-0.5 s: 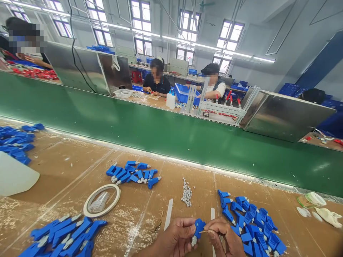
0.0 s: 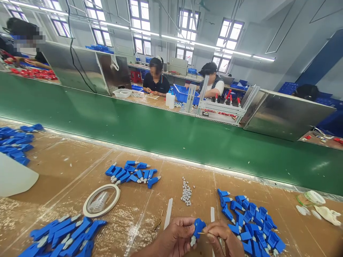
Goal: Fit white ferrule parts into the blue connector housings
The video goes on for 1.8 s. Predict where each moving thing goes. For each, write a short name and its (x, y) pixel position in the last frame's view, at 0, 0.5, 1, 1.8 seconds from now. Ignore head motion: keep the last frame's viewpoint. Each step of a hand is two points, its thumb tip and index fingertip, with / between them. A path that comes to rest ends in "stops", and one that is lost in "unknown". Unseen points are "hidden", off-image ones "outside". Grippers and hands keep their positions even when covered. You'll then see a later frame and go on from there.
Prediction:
blue connector housing with white tip: (198, 229) (187, 210) (186, 204) (186, 201)
left hand: (199, 227)/(203, 230) (186, 210)/(188, 206) (184, 204)/(185, 201) (186, 200)/(188, 197)

